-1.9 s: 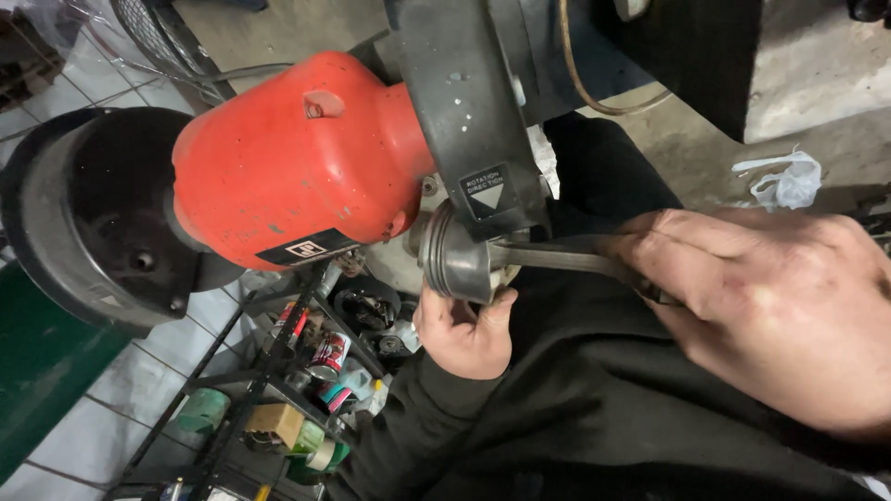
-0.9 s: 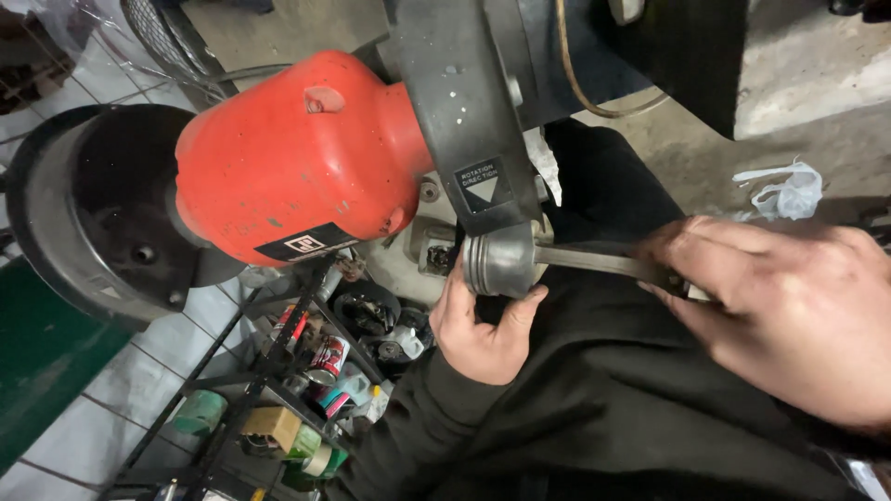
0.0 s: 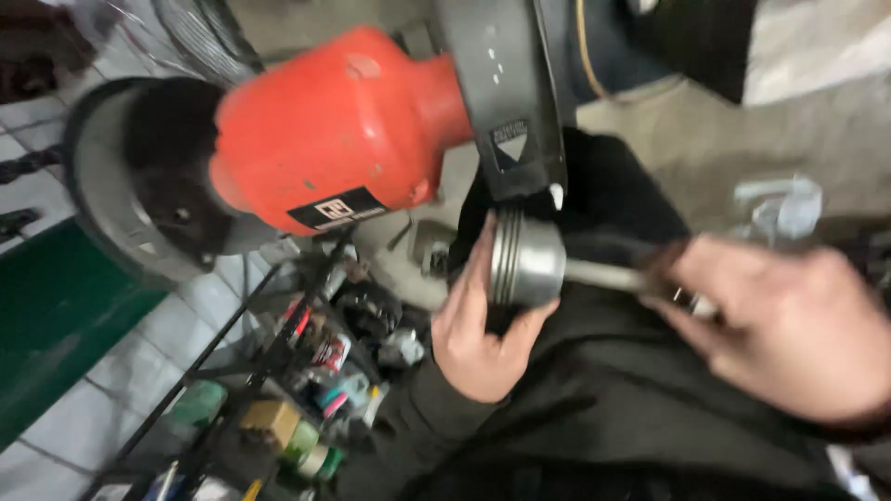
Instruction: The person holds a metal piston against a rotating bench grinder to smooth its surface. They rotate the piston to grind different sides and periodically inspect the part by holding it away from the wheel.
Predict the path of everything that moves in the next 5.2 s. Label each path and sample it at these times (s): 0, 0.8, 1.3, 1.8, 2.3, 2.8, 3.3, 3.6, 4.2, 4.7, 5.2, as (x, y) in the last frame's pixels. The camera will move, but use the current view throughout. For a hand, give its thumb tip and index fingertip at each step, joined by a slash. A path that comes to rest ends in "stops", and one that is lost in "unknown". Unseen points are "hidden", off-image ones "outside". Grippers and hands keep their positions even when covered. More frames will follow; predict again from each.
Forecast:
metal piston with connecting rod: (540, 264) outside (566, 429) (533, 247) (520, 205) (507, 194) (503, 193) (503, 193) (513, 195) (510, 192) (524, 195)
left hand: (550, 298)/(485, 230) outside (560, 477)/(484, 420) (531, 303)/(477, 193) (512, 252)/(472, 158) (492, 236)/(463, 151) (486, 225)/(470, 154) (485, 220)/(472, 153) (491, 224)/(477, 160) (500, 220)/(484, 159) (514, 223)/(496, 167)
right hand: (657, 307)/(658, 274) (709, 465)/(704, 484) (703, 412)/(689, 401) (651, 283)/(627, 234) (639, 266)/(612, 200) (625, 255)/(598, 187) (626, 260)/(600, 187) (632, 262)/(606, 188) (650, 276)/(619, 187) (668, 241)/(631, 172) (684, 232)/(645, 171)

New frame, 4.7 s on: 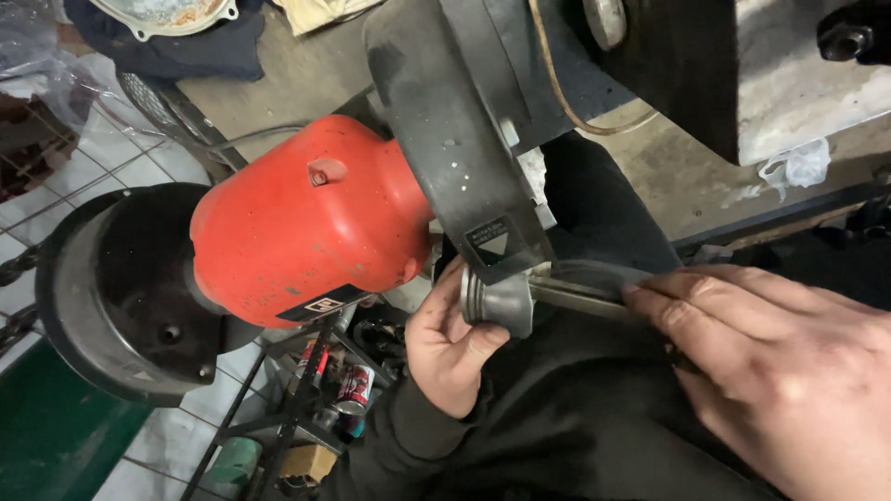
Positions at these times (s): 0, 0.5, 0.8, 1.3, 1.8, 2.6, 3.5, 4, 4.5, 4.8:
metal piston with connecting rod: (511, 302) (526, 304) (524, 302) (530, 308) (566, 437) outside outside outside (594, 434) (551, 299)
left hand: (504, 333)/(477, 251) (520, 335)/(490, 260) (516, 325)/(491, 264) (519, 335)/(495, 279) (569, 497)/(504, 416) outside outside outside outside/(535, 386) (531, 351)/(506, 268)
right hand: (686, 352)/(637, 287) (701, 341)/(651, 283) (682, 331)/(662, 290) (661, 335)/(670, 314) (702, 413)/(667, 400) (698, 496)/(695, 481) outside outside (615, 453)/(629, 411) (562, 352)/(592, 314)

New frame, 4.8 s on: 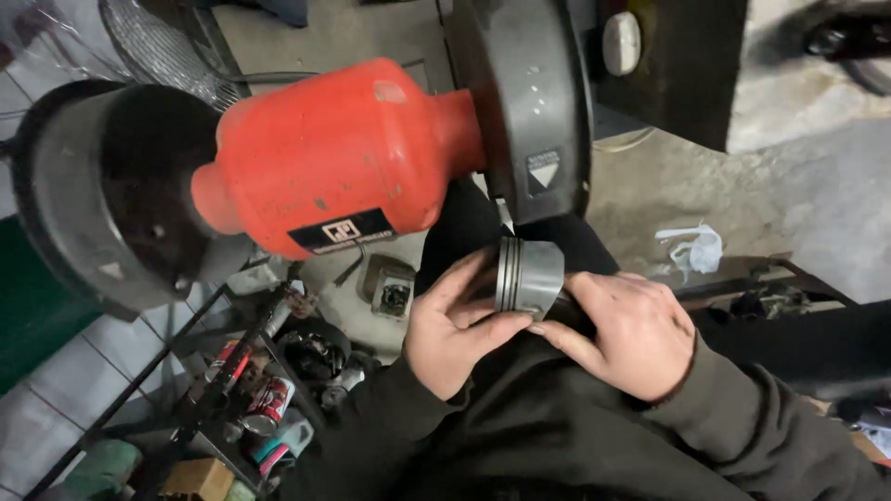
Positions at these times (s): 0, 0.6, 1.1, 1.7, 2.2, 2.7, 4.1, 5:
metal piston with connecting rod: (540, 278) (526, 252) (518, 252) (516, 252) (507, 248) (506, 244) (523, 249) (520, 253)
left hand: (518, 321)/(502, 248) (501, 275)/(491, 232) (497, 269)/(489, 226) (494, 261)/(489, 232) (487, 259)/(480, 230) (490, 258)/(481, 228) (508, 260)/(500, 237) (502, 264)/(496, 237)
right hand: (543, 329)/(573, 295) (523, 295)/(546, 263) (518, 291)/(541, 256) (515, 290)/(534, 256) (512, 285)/(537, 254) (514, 284)/(531, 248) (538, 289)/(555, 256) (533, 292)/(557, 250)

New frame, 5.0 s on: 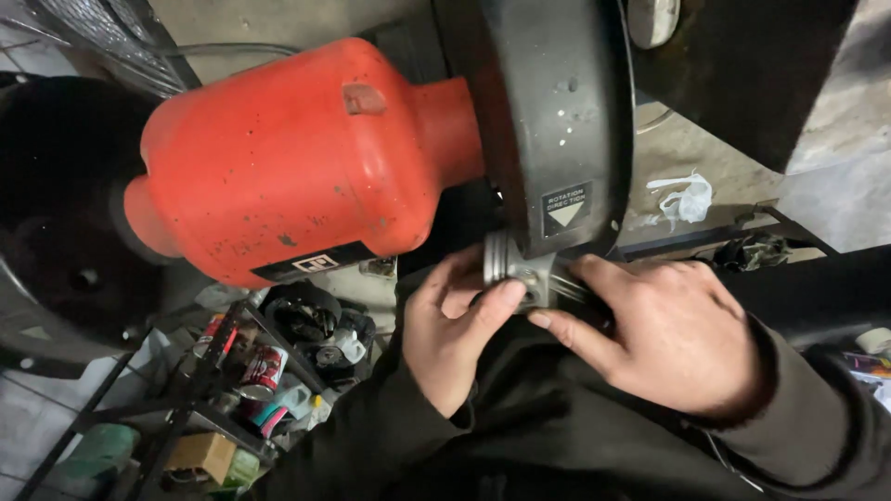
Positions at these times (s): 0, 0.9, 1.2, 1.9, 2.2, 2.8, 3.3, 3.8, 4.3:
metal piston with connecting rod: (529, 273) (529, 285) (572, 391) (556, 282) (543, 262) (535, 255) (533, 260) (539, 260) (547, 258)
left hand: (509, 290)/(500, 249) (512, 316)/(500, 257) (543, 455)/(524, 352) (530, 339)/(498, 237) (517, 303)/(498, 228) (517, 287)/(495, 254) (511, 283)/(489, 248) (519, 282)/(494, 247) (525, 284)/(483, 262)
right hand: (545, 325)/(571, 266) (545, 341)/(568, 280) (577, 406)/(599, 361) (559, 336)/(606, 297) (557, 312)/(573, 237) (543, 303)/(554, 242) (554, 301)/(564, 249) (551, 306)/(576, 257) (559, 305)/(562, 253)

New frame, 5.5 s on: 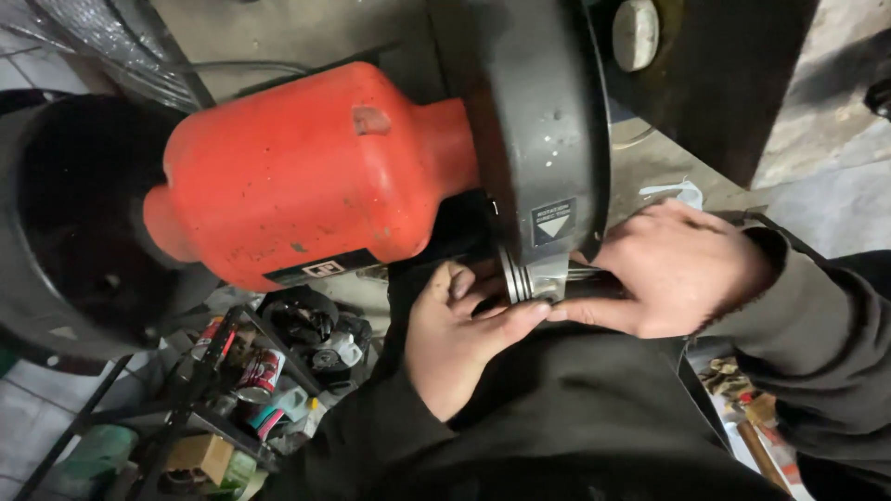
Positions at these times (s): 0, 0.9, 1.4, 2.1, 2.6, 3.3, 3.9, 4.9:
metal piston with connecting rod: (546, 277) (566, 371) (567, 323) (551, 282) (551, 284) (535, 287) (547, 284) (600, 456)
left hand: (528, 313)/(473, 294) (541, 416)/(475, 386) (547, 378)/(514, 288) (537, 326)/(491, 229) (537, 331)/(486, 234) (526, 334)/(467, 238) (533, 330)/(485, 239) (553, 479)/(553, 443)
right hand: (568, 319)/(584, 269) (589, 388)/(595, 341) (573, 365)/(602, 316) (565, 316)/(596, 261) (565, 323)/(594, 259) (555, 316)/(576, 251) (568, 322)/(595, 253) (629, 467)/(633, 429)

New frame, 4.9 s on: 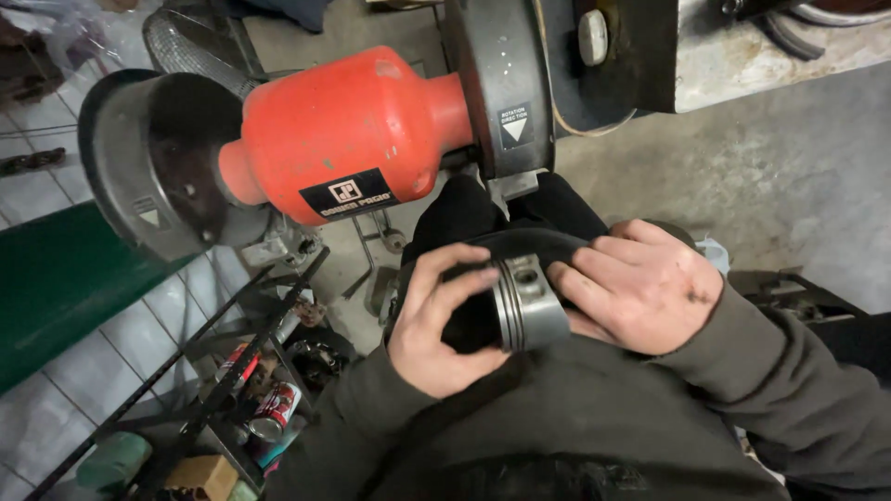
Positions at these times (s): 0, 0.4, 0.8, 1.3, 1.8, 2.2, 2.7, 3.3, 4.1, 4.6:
metal piston with connecting rod: (535, 302) (512, 213) (504, 199) (510, 194) (516, 191) (515, 195) (513, 194) (515, 194) (541, 284) (589, 340)
left hand: (506, 349)/(489, 273) (500, 261)/(474, 181) (491, 235)/(464, 175) (491, 221)/(474, 178) (499, 212)/(488, 175) (498, 223)/(480, 175) (496, 229)/(468, 175) (498, 234)/(466, 177) (489, 324)/(495, 245) (525, 371)/(568, 309)
right hand: (560, 315)/(555, 269) (522, 248)/(542, 203) (515, 226)/(538, 187) (515, 222)/(524, 194) (533, 221)/(547, 193) (533, 222)/(561, 196) (528, 221)/(562, 184) (526, 225)/(565, 188) (576, 299)/(570, 261) (611, 350)/(620, 317)

